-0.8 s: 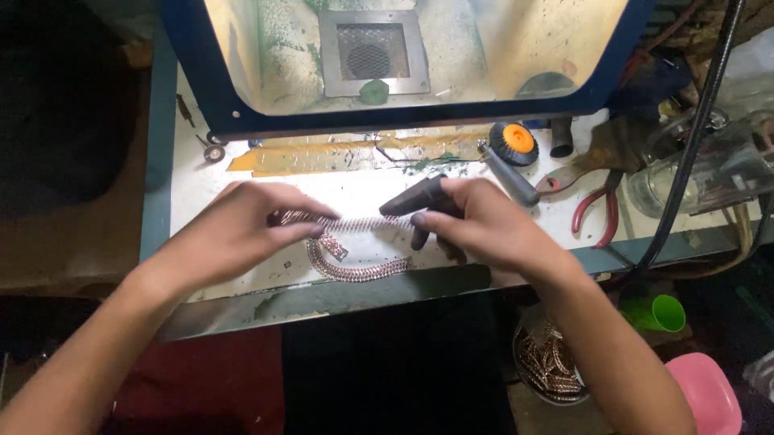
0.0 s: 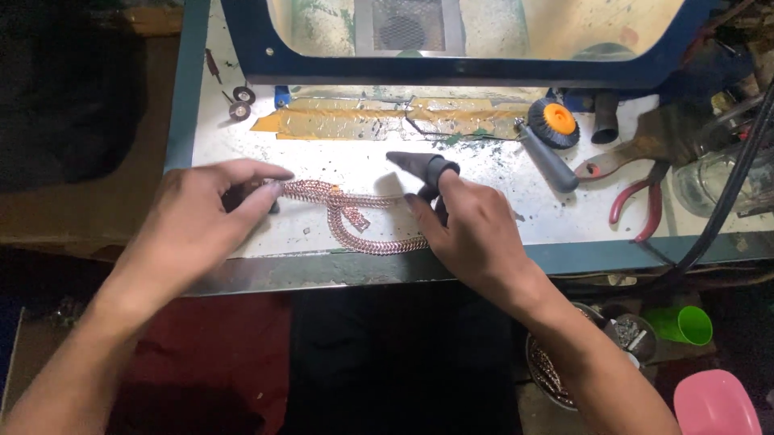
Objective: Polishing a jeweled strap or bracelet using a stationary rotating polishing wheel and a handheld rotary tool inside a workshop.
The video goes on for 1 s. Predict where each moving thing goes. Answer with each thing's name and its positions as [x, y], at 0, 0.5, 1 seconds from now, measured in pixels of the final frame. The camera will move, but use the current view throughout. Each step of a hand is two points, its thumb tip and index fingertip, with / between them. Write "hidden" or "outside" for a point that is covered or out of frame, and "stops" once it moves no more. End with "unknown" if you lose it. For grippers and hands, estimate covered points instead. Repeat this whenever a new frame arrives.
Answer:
left hand: [273, 196]/[288, 181] [292, 239]/[297, 212] [295, 346]/[306, 331]
right hand: [411, 204]/[411, 163] [472, 239]/[474, 200] [550, 310]/[550, 284]

